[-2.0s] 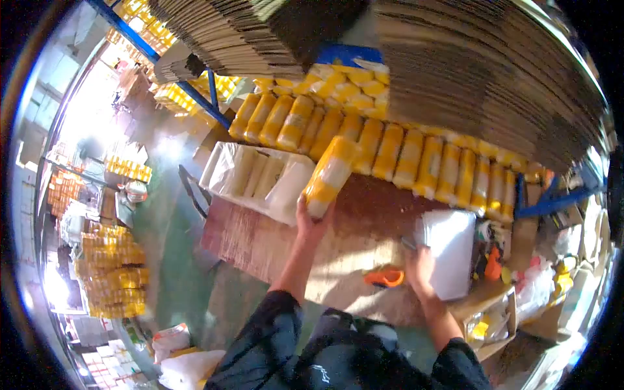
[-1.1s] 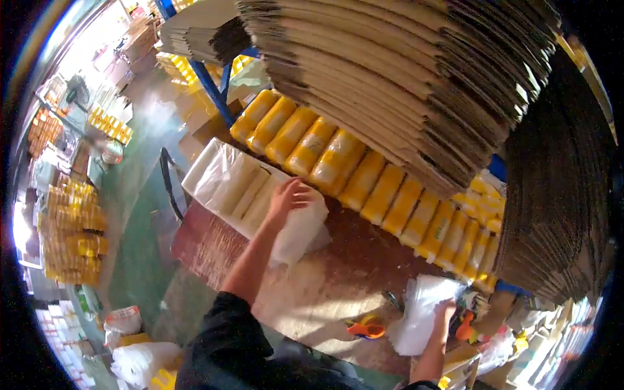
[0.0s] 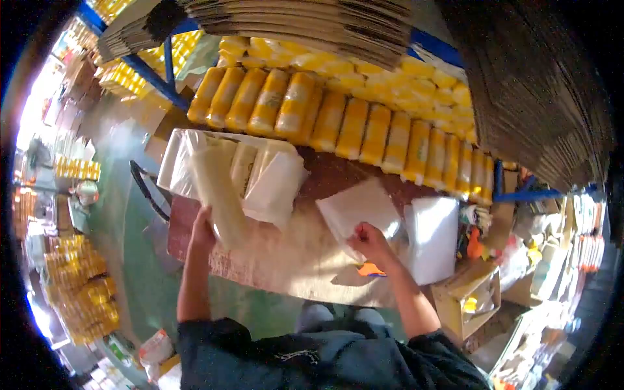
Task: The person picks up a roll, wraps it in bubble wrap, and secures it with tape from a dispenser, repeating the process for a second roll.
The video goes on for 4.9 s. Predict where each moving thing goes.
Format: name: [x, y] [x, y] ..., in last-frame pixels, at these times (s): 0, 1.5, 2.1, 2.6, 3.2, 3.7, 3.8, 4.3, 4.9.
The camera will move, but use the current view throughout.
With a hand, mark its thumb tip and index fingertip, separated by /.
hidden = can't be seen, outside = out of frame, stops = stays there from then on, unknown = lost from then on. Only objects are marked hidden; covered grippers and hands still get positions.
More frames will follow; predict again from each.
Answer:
cream paper-wrapped roll: [218, 195] [360, 343] [334, 328] [315, 308] [316, 284] [329, 291] [331, 291] [326, 287] [329, 279]
clear bubble wrap bag: [359, 214] [407, 310] [322, 326] [330, 319] [318, 288] [332, 293] [334, 293] [331, 290] [332, 280]
left hand: [205, 205]/[223, 200] [380, 357]/[361, 330] [306, 350]/[322, 325] [305, 319]/[327, 307] [310, 299]/[312, 287] [322, 280]/[328, 275] [324, 277]/[328, 272] [334, 259]/[331, 245] [347, 279]/[321, 272]
right hand: [347, 241]/[355, 239] [403, 359]/[403, 346] [351, 353]/[337, 330] [343, 321]/[340, 325] [338, 307]/[338, 299] [345, 305]/[347, 301] [349, 303]/[358, 300] [336, 298]/[344, 289] [340, 301]/[342, 294]

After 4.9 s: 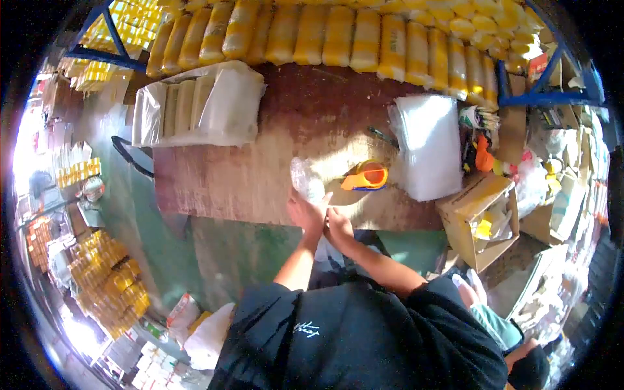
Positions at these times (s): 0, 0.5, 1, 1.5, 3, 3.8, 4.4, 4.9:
cream paper-wrapped roll: [312, 200] [292, 202] [289, 212] [283, 199] [284, 193] [283, 196] [284, 189] [278, 189]
clear bubble wrap bag: [312, 200] [291, 204] [288, 214] [282, 200] [283, 195] [282, 197] [284, 190] [277, 192]
orange and blue tape dispenser: [366, 176] [363, 174] [326, 192] [329, 195] [320, 190] [315, 184] [321, 186] [320, 188]
left hand: [326, 196]/[295, 191] [314, 198]/[286, 176] [313, 207]/[300, 185] [307, 201]/[284, 176] [303, 195]/[287, 170] [305, 188]/[280, 166] [302, 196]/[275, 163] [303, 190]/[278, 159]
right hand: [324, 224]/[325, 216] [363, 185]/[365, 176] [319, 194]/[331, 200] [322, 196]/[335, 206] [312, 188]/[322, 199] [308, 183]/[321, 193] [313, 186]/[327, 194] [313, 189]/[330, 193]

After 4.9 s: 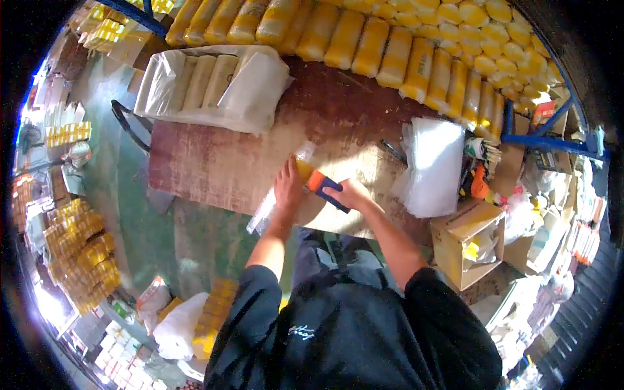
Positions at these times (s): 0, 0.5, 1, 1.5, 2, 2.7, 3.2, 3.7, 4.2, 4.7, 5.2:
cream paper-wrapped roll: [287, 186] [293, 184] [319, 176] [321, 179] [313, 175] [318, 176] [316, 177] [313, 172] [307, 164] [305, 163] [296, 163]
clear bubble wrap bag: [285, 188] [293, 186] [318, 177] [321, 179] [313, 175] [318, 176] [316, 177] [313, 172] [307, 164] [305, 163] [296, 163]
orange and blue tape dispenser: [329, 191] [334, 180] [349, 207] [316, 203] [321, 202] [317, 201] stops
left hand: [310, 190]/[292, 155] [306, 181]/[284, 154] [321, 204]/[300, 182] [311, 215]/[296, 198] [312, 207]/[290, 186] [318, 210]/[295, 191] [312, 206]/[298, 186] [306, 209]/[294, 185] [308, 205]/[281, 181] [304, 197]/[280, 179] [296, 198]/[275, 180]
right hand: [324, 191]/[338, 198] [326, 179]/[335, 184] [350, 208]/[352, 220] [307, 200]/[327, 202] [317, 200]/[331, 208] [310, 196]/[327, 207] [312, 198]/[327, 207] [314, 198]/[328, 206] [306, 195]/[323, 203] stops

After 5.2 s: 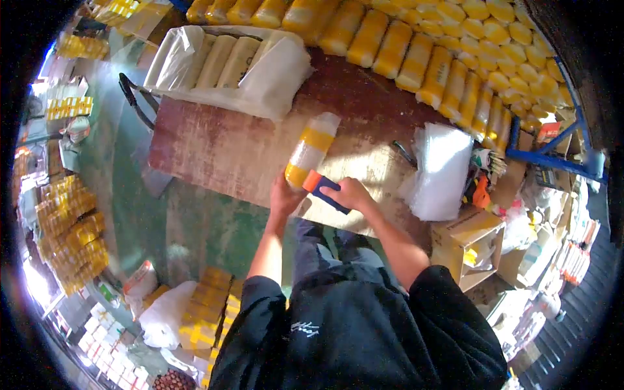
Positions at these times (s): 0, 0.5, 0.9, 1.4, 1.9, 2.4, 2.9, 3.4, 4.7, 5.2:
cream paper-wrapped roll: [310, 154] [307, 158] [302, 162] [298, 167] [299, 209] [288, 210] [310, 206] [306, 218] [315, 215] [312, 202]
clear bubble wrap bag: [310, 154] [307, 158] [302, 162] [300, 177] [299, 209] [288, 207] [310, 203] [306, 216] [313, 216] [312, 202]
orange and blue tape dispenser: [327, 191] [320, 192] [334, 198] [364, 175] [378, 180] [378, 180] [378, 180] [378, 180] [378, 180] [373, 177]
left hand: [306, 190]/[286, 170] [310, 197]/[288, 173] [310, 198]/[287, 168] [302, 173]/[312, 176] [283, 196]/[307, 191] [287, 194]/[275, 184] [290, 208]/[286, 211] [311, 235]/[309, 230] [318, 218]/[297, 208] [319, 211]/[304, 187]
right hand: [320, 191]/[336, 196] [317, 194]/[333, 194] [326, 199]/[336, 199] [366, 184]/[366, 177] [325, 244]/[309, 222] [317, 225]/[310, 211] [330, 205]/[334, 189] [310, 215]/[312, 208] [324, 216]/[333, 209] [371, 193]/[377, 176]

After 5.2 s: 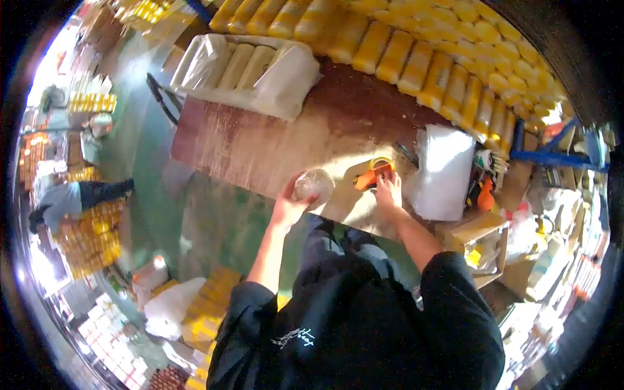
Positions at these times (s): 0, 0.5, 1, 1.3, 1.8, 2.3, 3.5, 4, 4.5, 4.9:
cream paper-wrapped roll: [313, 188] [319, 187] [315, 184] [319, 179] [302, 173] [274, 159] [304, 168] [307, 165] [303, 184] [312, 188]
clear bubble wrap bag: [313, 188] [319, 187] [315, 184] [319, 179] [302, 173] [274, 159] [304, 168] [307, 165] [303, 184] [312, 188]
orange and blue tape dispenser: [375, 175] [352, 213] [336, 190] [338, 191] [330, 190] [303, 171] [354, 195] [341, 195] [317, 186] [346, 196]
left hand: [318, 196]/[307, 175] [320, 198]/[313, 174] [312, 203]/[310, 171] [312, 174]/[311, 168] [307, 163]/[310, 151] [266, 149]/[265, 136] [320, 183]/[326, 155] [312, 177]/[312, 142] [302, 194]/[305, 161] [313, 200]/[314, 164]
right hand: [374, 190]/[379, 173] [356, 219]/[363, 219] [333, 191]/[346, 202] [339, 193]/[345, 199] [330, 193]/[336, 198] [298, 170]/[314, 177] [360, 190]/[359, 208] [344, 198]/[354, 205] [313, 185]/[329, 186] [344, 195]/[358, 197]

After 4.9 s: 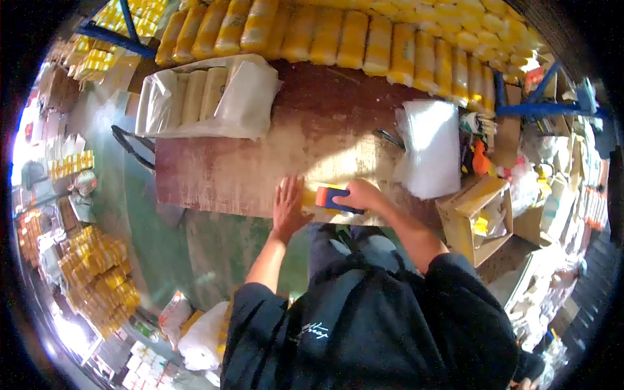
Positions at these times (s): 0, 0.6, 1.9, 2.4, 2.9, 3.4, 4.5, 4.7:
cream paper-wrapped roll: [302, 198] [317, 193] [324, 200] [315, 189] [291, 25] [300, 35] stops
clear bubble wrap bag: [302, 198] [317, 193] [324, 200] [315, 189] [291, 25] [300, 35] stops
orange and blue tape dispenser: [338, 199] [370, 202] [380, 180] stops
cream roll with green lettering: [179, 98] [179, 98] [179, 98] [179, 98] [179, 98] [169, 103] [339, 251] [342, 261]
clear bubble wrap bag: [431, 149] [431, 149] [431, 149] [431, 149] [431, 149] [434, 146] [361, 126] [355, 160]
left hand: [306, 212]/[297, 177] [345, 202]/[359, 181] [328, 202]/[304, 186] [278, 163]/[274, 149] [184, 110]/[176, 107] [174, 103]/[168, 104] [334, 271]/[344, 235] [335, 281]/[337, 247]
right hand: [335, 202]/[350, 198] [376, 205]/[385, 203] [386, 191]/[385, 189] [338, 217]/[330, 185] [274, 29]/[296, 22] [412, 103]/[424, 100] [346, 215]/[347, 205] [349, 230]/[346, 228]

